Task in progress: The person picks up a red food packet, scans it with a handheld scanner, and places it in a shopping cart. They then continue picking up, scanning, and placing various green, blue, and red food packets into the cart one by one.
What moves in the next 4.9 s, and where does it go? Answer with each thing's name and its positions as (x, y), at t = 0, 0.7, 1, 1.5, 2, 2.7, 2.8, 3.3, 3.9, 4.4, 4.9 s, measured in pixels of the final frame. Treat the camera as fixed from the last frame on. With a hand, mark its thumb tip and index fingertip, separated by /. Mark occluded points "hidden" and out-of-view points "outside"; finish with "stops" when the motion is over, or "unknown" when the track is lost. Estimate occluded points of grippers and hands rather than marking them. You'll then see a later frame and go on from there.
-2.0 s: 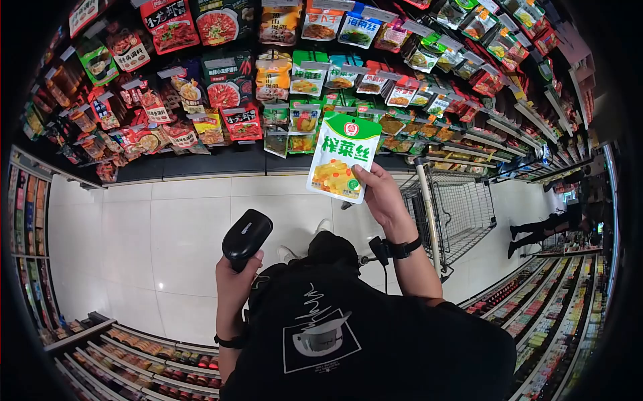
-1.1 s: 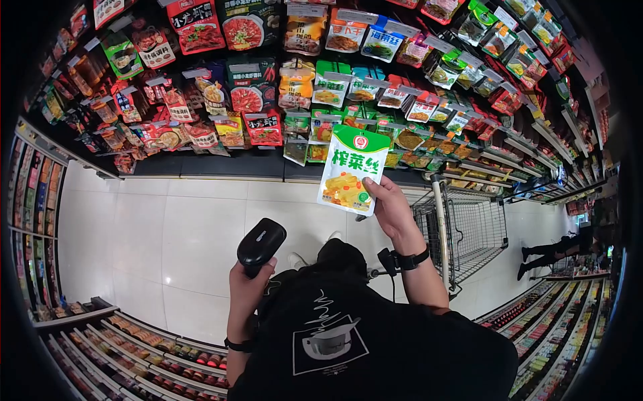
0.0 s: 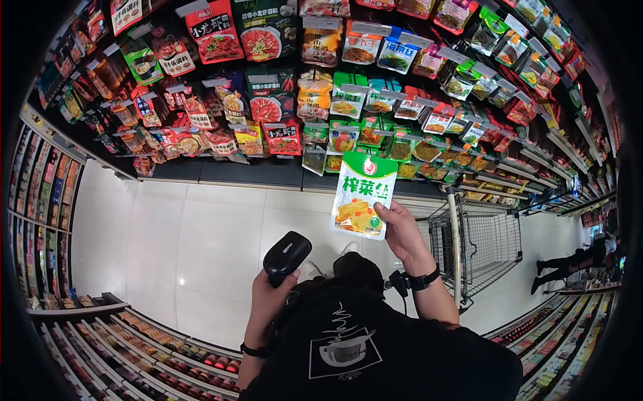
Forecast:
green and white food packet: (364, 195) (364, 202) (358, 203) (354, 204) (355, 202) (398, 199) (395, 199) (389, 205) (386, 205) (369, 205) (362, 196)
black handheld scanner: (286, 256) (292, 253) (291, 254) (288, 255) (286, 255) (303, 246) (316, 248) (343, 256) (340, 259) (308, 247) (297, 244)
left hand: (297, 271)/(292, 270) (301, 271)/(296, 268) (301, 271)/(295, 268) (298, 272)/(293, 269) (295, 271)/(292, 274) (313, 265)/(308, 265) (323, 267)/(318, 263) (346, 278)/(342, 263) (344, 280)/(339, 269) (317, 267)/(312, 264) (306, 262)/(304, 263)
right hand: (379, 204)/(370, 198) (378, 212)/(369, 206) (373, 213)/(365, 207) (370, 214)/(361, 210) (369, 213)/(361, 208) (393, 193)/(377, 200) (391, 192)/(375, 199) (377, 192)/(368, 194) (375, 192)/(367, 195) (376, 186)/(362, 190) (379, 188)/(375, 188)

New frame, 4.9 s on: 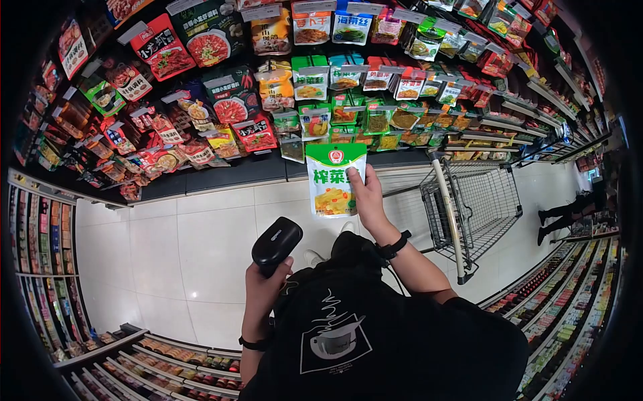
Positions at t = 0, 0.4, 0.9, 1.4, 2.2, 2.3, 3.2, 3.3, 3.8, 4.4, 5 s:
green and white food packet: (336, 180) (333, 180) (330, 179) (321, 177) (327, 155) (327, 143) (313, 90) stops
black handheld scanner: (276, 244) (275, 244) (271, 245) (262, 243) (259, 211) (258, 201) (259, 134) (261, 132) stops
left hand: (289, 260)/(287, 261) (287, 261)/(286, 262) (284, 261)/(283, 262) (275, 259)/(274, 259) (272, 225)/(271, 226) (272, 215)/(270, 216) (276, 139)/(271, 147) (278, 137)/(273, 144) (282, 130)/(277, 139) stops
right hand: (351, 169)/(348, 170) (347, 169)/(345, 170) (343, 168)/(342, 172) (334, 165)/(335, 169) (337, 143)/(337, 148) (337, 132)/(336, 135) (322, 80)/(318, 82) stops

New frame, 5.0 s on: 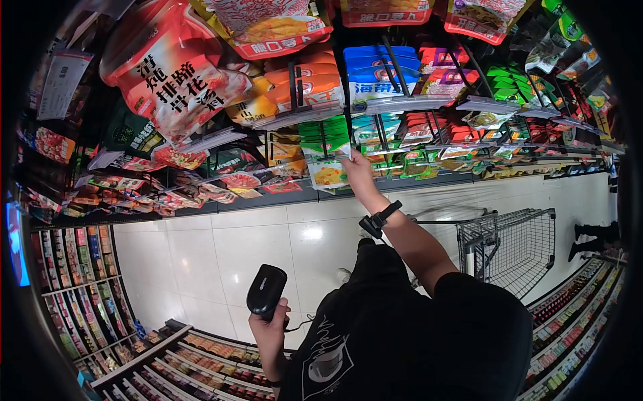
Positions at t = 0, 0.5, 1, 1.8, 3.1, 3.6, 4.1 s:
black handheld scanner: (266, 290) (272, 281) (322, 242) (310, 264) (396, 331) (463, 353) (505, 333)
metal shopping cart: (507, 255) (507, 255) (507, 255) (501, 262) (497, 264) (513, 253) (527, 248)
left hand: (284, 299)/(282, 301) (291, 291)/(286, 291) (333, 260)/(331, 260) (318, 285)/(313, 277) (390, 348)/(389, 335) (454, 365)/(454, 358) (497, 346)/(496, 339)
right hand: (339, 154)/(336, 152) (355, 190)/(361, 187) (391, 224)/(392, 218) (460, 299)/(475, 289) (461, 322)/(466, 326) (491, 310)/(493, 313) (515, 309)/(517, 313)

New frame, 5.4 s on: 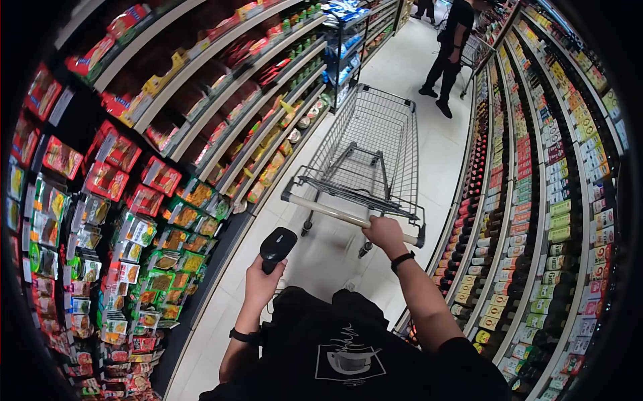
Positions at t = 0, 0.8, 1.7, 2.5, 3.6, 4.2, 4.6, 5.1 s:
black handheld scanner: (277, 247) (351, 153) (363, 108) (411, 133) (399, 200) (398, 194) (397, 138) (389, 129)
metal shopping cart: (364, 155) (387, 102) (391, 91) (389, 100) (357, 137) (339, 148) (322, 162) (306, 172)
left hand: (283, 262)/(278, 258) (357, 166)/(348, 163) (371, 115)/(362, 116) (423, 138)/(413, 139) (412, 201)/(401, 208) (412, 192)/(401, 199) (412, 138)/(402, 145) (401, 128)/(398, 131)
right hand: (366, 229)/(374, 226) (393, 160)/(395, 149) (408, 135)/(412, 131) (404, 143)/(401, 135) (411, 140)/(401, 125) (396, 116)/(390, 107) (385, 123)/(377, 110) (373, 133)/(363, 121)

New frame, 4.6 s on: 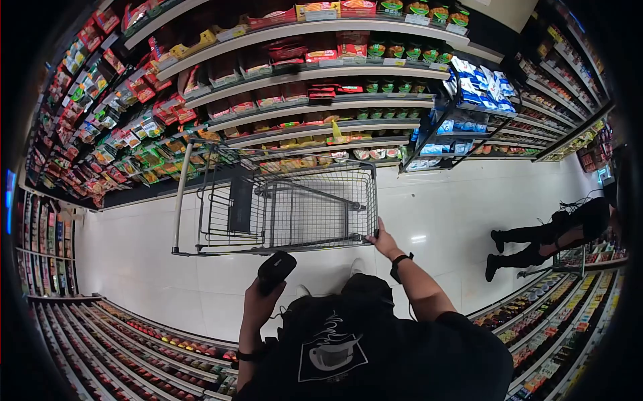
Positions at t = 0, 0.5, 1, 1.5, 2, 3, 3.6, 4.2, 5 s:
black handheld scanner: (275, 270) (279, 257) (256, 238) (290, 202) (324, 185) (312, 200) (303, 202) (299, 205) (279, 290)
metal shopping cart: (286, 206) (269, 202) (267, 200) (261, 204) stops
small jar with green lid: hidden hidden (387, 85) (387, 85) (381, 86) (370, 89) (374, 87) (362, 98) (288, 205)
left hand: (282, 286)/(275, 279) (290, 269)/(287, 267) (267, 248)/(262, 244) (305, 206)/(300, 209) (337, 189)/(331, 194) (328, 205)/(321, 207) (318, 208)/(312, 209) (312, 210)/(307, 212) (290, 288)/(285, 290)
right hand: (368, 236)/(382, 216) (347, 232)/(357, 212) (350, 221)/(349, 213) (376, 93)/(379, 86) (365, 83)/(369, 79) (366, 86)/(371, 81) (372, 90)/(378, 77) (359, 101)/(363, 86) (289, 204)/(281, 196)

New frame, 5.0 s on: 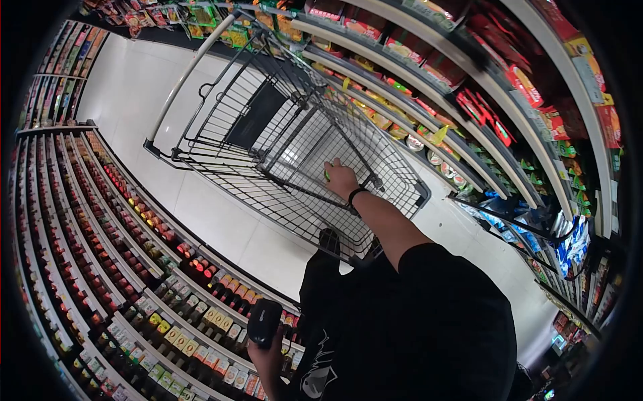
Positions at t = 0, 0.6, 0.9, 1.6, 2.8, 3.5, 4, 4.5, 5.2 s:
black handheld scanner: (264, 322) (253, 320) (258, 303) (364, 290) (394, 302) (409, 287) (440, 282) (431, 286) (360, 300)
blue and white packet: hidden hidden hidden (570, 256) (570, 256) (570, 256) (567, 246) (573, 248) (496, 245)
left hand: (277, 329)/(271, 324) (266, 329)/(259, 322) (269, 316)/(265, 311) (366, 308)/(362, 298) (394, 319)/(393, 308) (406, 303)/(406, 292) (435, 302)/(435, 292) (429, 305)/(428, 293) (366, 318)/(359, 306)
right hand: (331, 182)/(329, 165) (338, 179)/(331, 158) (343, 183)/(345, 162) (414, 255)/(410, 237) (426, 252)/(423, 239) (570, 257)/(570, 260) (563, 239)/(560, 243) (571, 248)/(570, 249) (499, 247)/(493, 239)

